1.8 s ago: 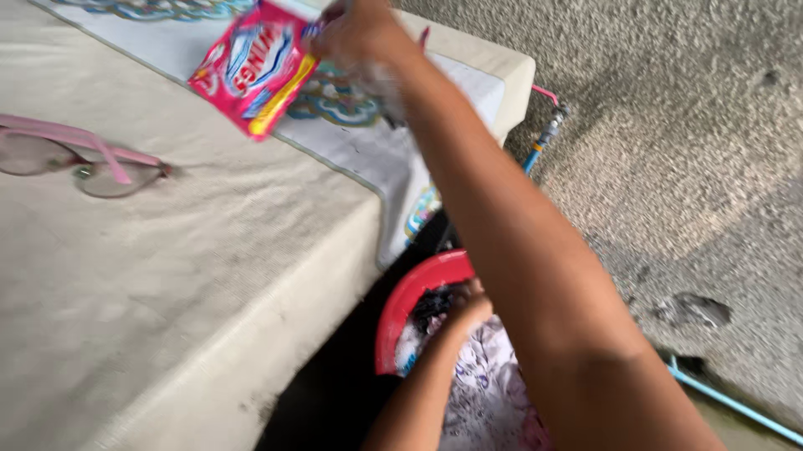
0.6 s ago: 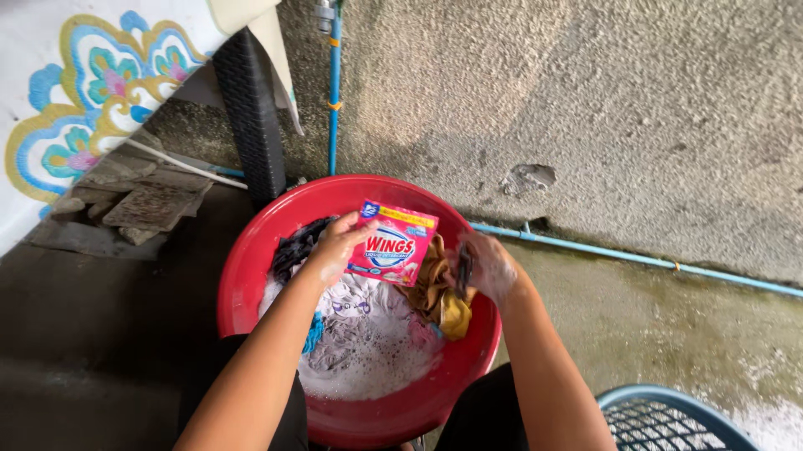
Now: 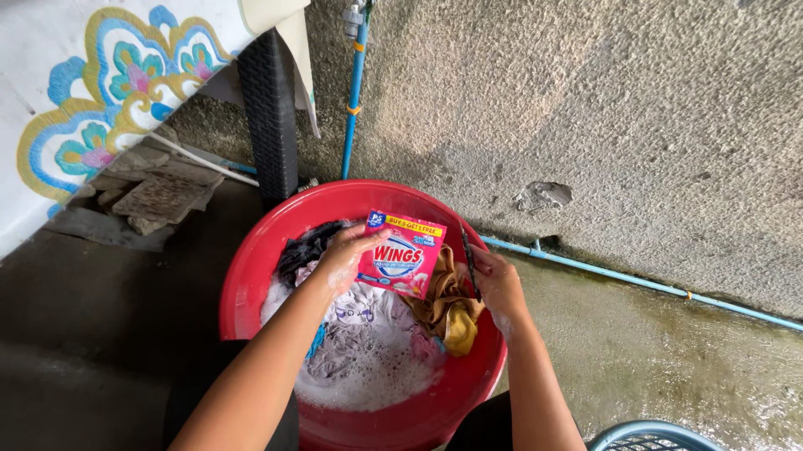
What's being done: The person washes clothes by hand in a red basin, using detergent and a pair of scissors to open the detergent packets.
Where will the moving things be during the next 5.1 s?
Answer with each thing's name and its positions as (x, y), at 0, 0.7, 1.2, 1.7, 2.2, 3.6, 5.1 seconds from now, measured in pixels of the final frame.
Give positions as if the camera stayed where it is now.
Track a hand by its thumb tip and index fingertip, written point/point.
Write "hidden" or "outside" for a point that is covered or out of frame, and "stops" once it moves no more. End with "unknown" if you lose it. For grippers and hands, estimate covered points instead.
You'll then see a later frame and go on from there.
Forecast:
pink Wings detergent packet: (399, 256) (385, 266) (386, 270) (384, 274) (380, 275) (384, 287) (313, 218)
dark scissors: (470, 263) (450, 282) (440, 284) (437, 289) (430, 290) (424, 297) hidden
left hand: (384, 234)/(390, 231) (379, 241)/(387, 235) (384, 257)/(385, 249) (393, 264)/(389, 253) (389, 270)/(382, 257) (390, 285)/(382, 266) (312, 194)/(316, 197)
right hand: (462, 265)/(465, 246) (431, 310)/(441, 274) (422, 304)/(441, 274) (419, 307)/(438, 272) (415, 313)/(429, 277) (406, 316)/(426, 277) unknown

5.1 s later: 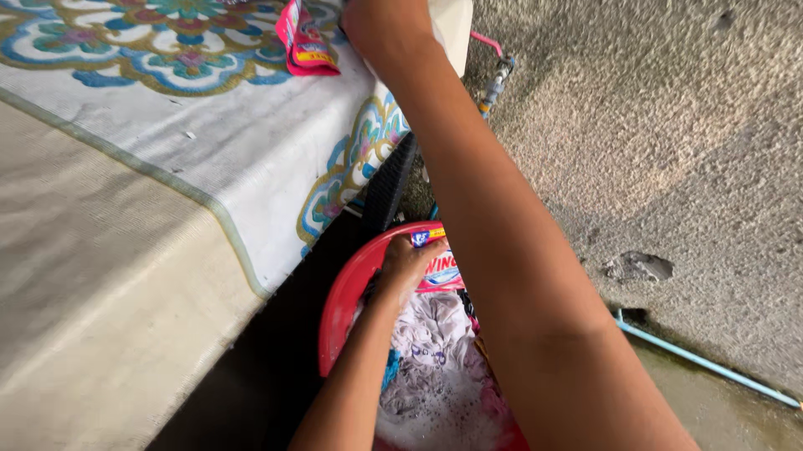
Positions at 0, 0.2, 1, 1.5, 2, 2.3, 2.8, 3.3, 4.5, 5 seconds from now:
pink Wings detergent packet: (438, 262) (450, 278) (443, 385) (435, 413) (439, 420) (448, 406) (444, 396) (450, 397) (445, 406) (445, 406)
left hand: (443, 240)/(441, 242) (457, 260)/(442, 256) (435, 356)/(430, 356) (428, 383)/(414, 377) (420, 389)/(415, 387) (430, 389)/(420, 384) (433, 384)/(426, 391) (438, 389)/(429, 393) (435, 432)/(429, 441) (440, 427)/(438, 439)

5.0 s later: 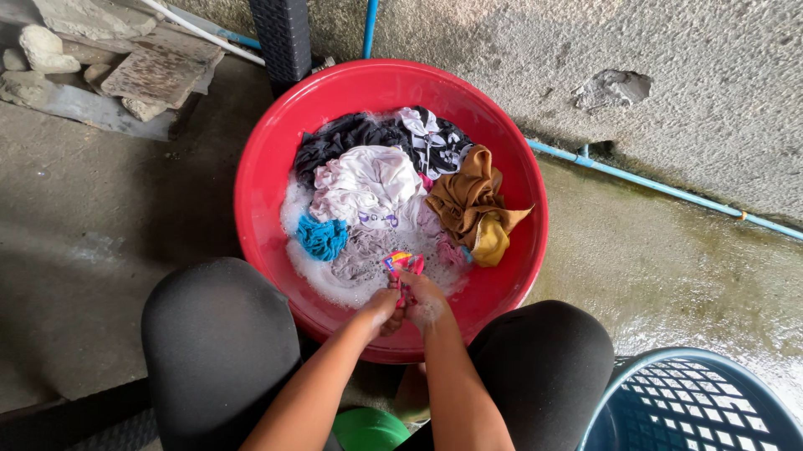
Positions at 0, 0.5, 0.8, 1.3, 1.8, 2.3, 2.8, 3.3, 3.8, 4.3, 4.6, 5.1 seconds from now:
pink Wings detergent packet: (403, 273) (409, 276) (402, 262) (406, 271) (409, 269) (405, 270) (403, 280) (397, 279) (409, 295) (373, 277) (373, 274) (389, 259)
left hand: (401, 293)/(400, 304) (407, 299)/(403, 304) (392, 287)/(391, 290) (398, 292)/(394, 297) (399, 287)/(397, 300) (405, 305)/(403, 314) (401, 314)/(401, 317) (402, 304)/(403, 309) (409, 329)/(404, 327) (362, 286)/(357, 291) (365, 287)/(356, 285) (386, 273)/(381, 280)
right hand: (398, 267)/(397, 273) (412, 256)/(402, 271) (395, 274)/(384, 275) (404, 275)/(400, 279) (405, 282)/(398, 283) (396, 268)/(394, 274) (405, 263)/(401, 275) (400, 262)/(387, 273) (414, 254)/(408, 265) (400, 300)/(409, 298) (376, 279)/(375, 280) (400, 262)/(398, 270)

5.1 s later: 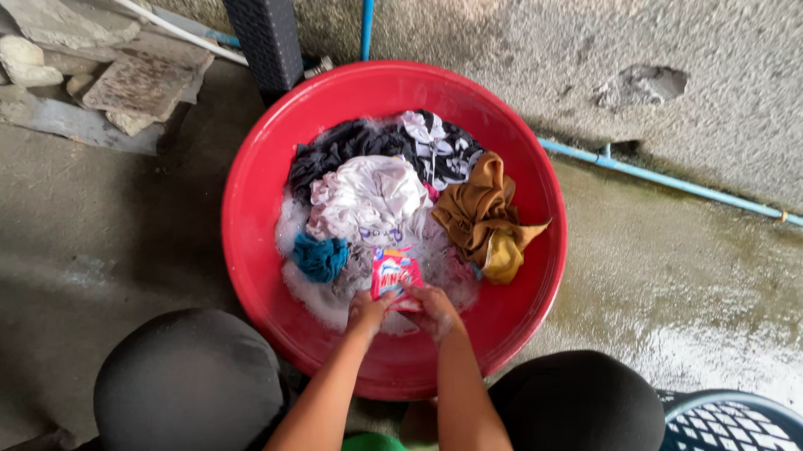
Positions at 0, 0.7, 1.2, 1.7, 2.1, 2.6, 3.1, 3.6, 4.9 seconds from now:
pink Wings detergent packet: (397, 278) (423, 240) (422, 242) (424, 252) (417, 273) (380, 255) (396, 259) (400, 267) (398, 274)
left hand: (394, 294)/(388, 300) (408, 231)/(402, 241) (410, 272)/(409, 266) (408, 283)/(406, 279) (403, 294)/(402, 294) (385, 271)/(377, 269) (389, 273)/(381, 279) (391, 282)/(379, 296) (387, 265)/(386, 262)
right hand: (408, 283)/(406, 291) (436, 234)/(429, 234) (415, 240)/(411, 241) (428, 237)/(417, 248) (435, 242)/(427, 261) (415, 283)/(414, 289) (398, 270)/(396, 274) (403, 266)/(401, 272) (399, 251)/(388, 255)

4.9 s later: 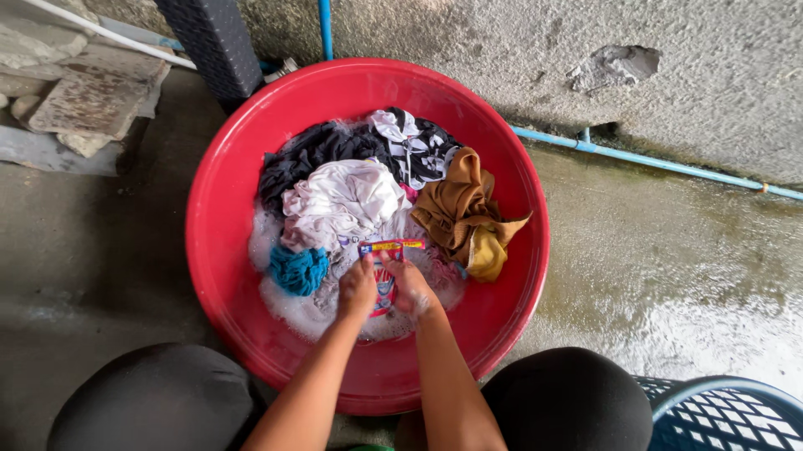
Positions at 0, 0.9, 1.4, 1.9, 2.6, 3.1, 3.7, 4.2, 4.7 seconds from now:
pink Wings detergent packet: (385, 276) (361, 272) (367, 261) (369, 244) (377, 268) (391, 277) (386, 279) (378, 270) (384, 278)
left hand: (373, 267)/(373, 264) (350, 276)/(344, 275) (364, 278)/(363, 284) (368, 268)/(363, 271) (370, 290)/(367, 300) (378, 291)/(372, 303) (389, 311)/(385, 315) (380, 306)/(380, 307) (379, 312)/(380, 312)
right hand: (384, 252)/(374, 258) (422, 262)/(418, 270) (374, 277)/(372, 278) (379, 266)/(373, 266) (385, 266)/(387, 275) (387, 272)/(380, 268) (392, 254)/(385, 269) (371, 259)/(367, 267) (398, 249)/(390, 272)

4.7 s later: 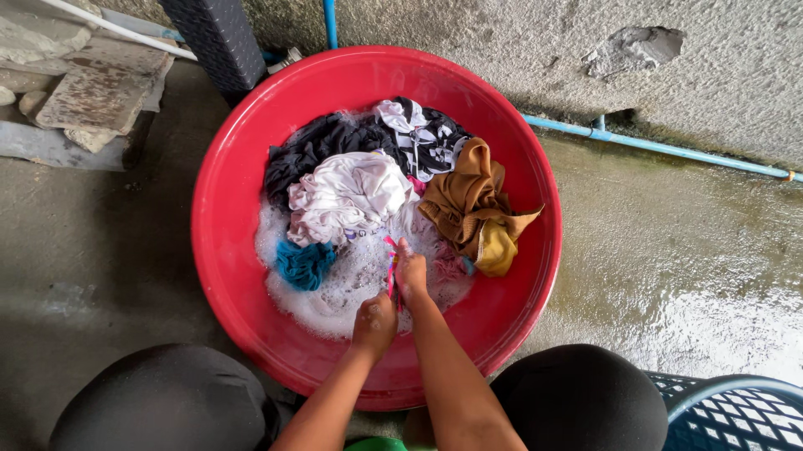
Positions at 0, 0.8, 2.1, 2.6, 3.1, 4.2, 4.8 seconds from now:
pink Wings detergent packet: (391, 269) (397, 234) (403, 144) hidden hidden hidden hidden
left hand: (387, 304)/(388, 304) (383, 253)/(378, 250) (380, 197)/(374, 195) unknown
right hand: (405, 240)/(397, 263) (404, 240)/(403, 242) (437, 121)/(413, 106) (427, 181)/(413, 178) (419, 196)/(411, 196) (370, 314)/(382, 294) (394, 303)/(412, 296)

